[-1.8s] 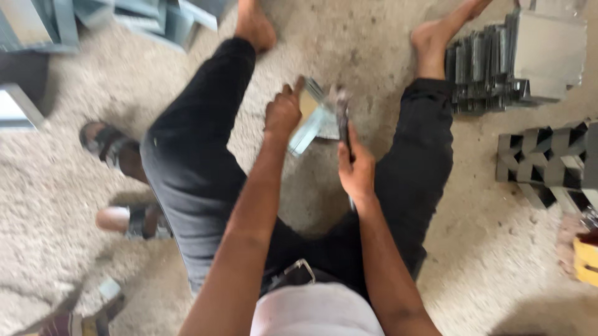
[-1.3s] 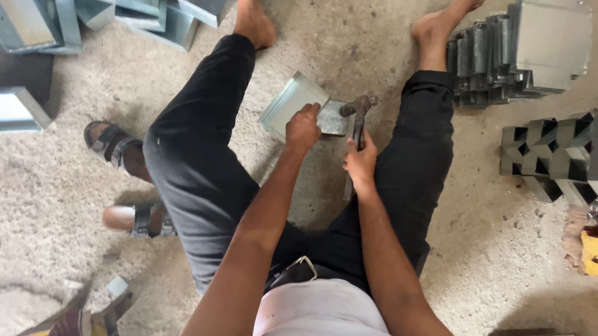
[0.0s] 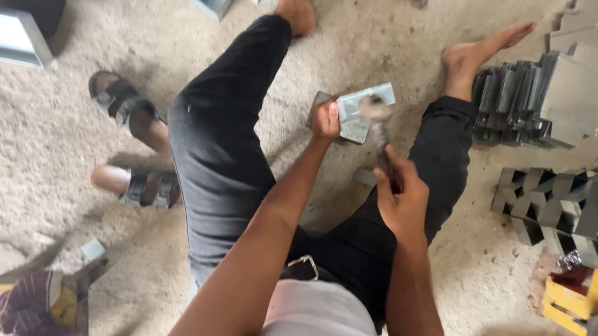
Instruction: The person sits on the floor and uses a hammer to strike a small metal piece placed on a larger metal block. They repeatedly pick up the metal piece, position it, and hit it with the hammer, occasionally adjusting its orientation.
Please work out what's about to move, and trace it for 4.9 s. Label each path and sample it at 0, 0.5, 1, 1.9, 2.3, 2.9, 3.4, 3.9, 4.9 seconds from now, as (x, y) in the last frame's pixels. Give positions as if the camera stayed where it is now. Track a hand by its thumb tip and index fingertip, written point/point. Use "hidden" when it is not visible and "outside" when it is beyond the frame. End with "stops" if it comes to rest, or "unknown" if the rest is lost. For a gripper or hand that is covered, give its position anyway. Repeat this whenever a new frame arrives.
ball-peen hammer: (381, 138) (369, 112) (389, 111) (396, 126) (399, 136) (387, 153) (384, 145) (390, 157) (375, 149)
shallow sheet-metal tray: (363, 103) (364, 97) (360, 97) (334, 107) (333, 113) (324, 100) (332, 112) (326, 126) (324, 100)
left hand: (333, 100)/(341, 96) (335, 100)/(343, 95) (338, 98)/(339, 106) (353, 97)/(339, 107) (354, 98)/(339, 110) (344, 118)/(339, 111) (305, 104)/(302, 67) (344, 139)/(348, 137) (306, 97)/(304, 71)
right hand: (376, 168)/(387, 151) (368, 140)/(377, 118) (378, 138)/(394, 120) (385, 153)/(398, 142) (387, 156)/(399, 148) (376, 163)/(391, 153) (371, 155)/(386, 141) (376, 164)/(389, 152) (364, 169)/(382, 151)

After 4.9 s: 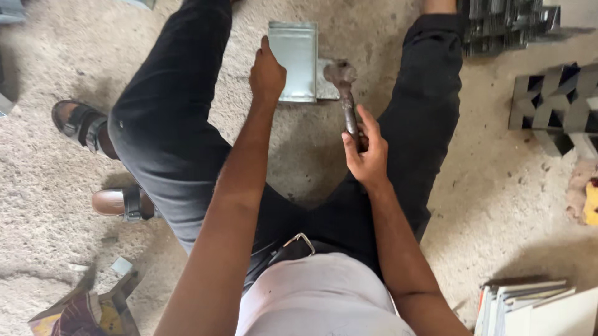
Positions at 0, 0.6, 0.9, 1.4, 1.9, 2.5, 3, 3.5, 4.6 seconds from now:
ball-peen hammer: (349, 107) (384, 86) (345, 86) (440, 72) (367, 72) (375, 78) (320, 89) (363, 85) (363, 99)
shallow sheet-metal tray: (293, 63) (298, 97) (299, 98) (299, 70) (297, 71) (335, 56) (332, 60) (317, 66) (296, 66)
left hand: (274, 65)/(263, 36) (297, 78)/(312, 60) (298, 80)/(315, 62) (310, 67)/(315, 50) (311, 64)/(311, 56) (311, 76)/(307, 55) (312, 81)/(306, 65) (316, 68)/(317, 54) (323, 99)/(313, 87)
right hand: (342, 132)/(357, 108) (369, 126)/(392, 99) (340, 113)/(352, 92) (408, 119)/(440, 96) (363, 101)/(373, 79) (366, 120)/(383, 91) (324, 118)/(330, 93) (359, 119)/(373, 90) (354, 115)/(367, 91)

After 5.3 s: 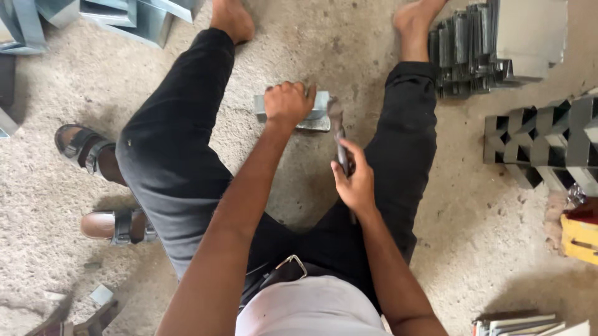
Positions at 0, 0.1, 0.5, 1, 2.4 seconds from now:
ball-peen hammer: (340, 142) (340, 165) (415, 169) (335, 160) (369, 110)
shallow sheet-metal tray: (292, 104) (292, 103) (320, 83) (324, 85) (294, 116)
left hand: (315, 85)/(297, 93) (315, 83)/(297, 92) (288, 82)/(297, 88) (293, 82)/(299, 95) (277, 109)/(277, 84)
right hand: (334, 161)/(345, 138) (331, 173)/(342, 149) (375, 203)/(407, 173) (334, 189)/(343, 166) (351, 139)/(371, 119)

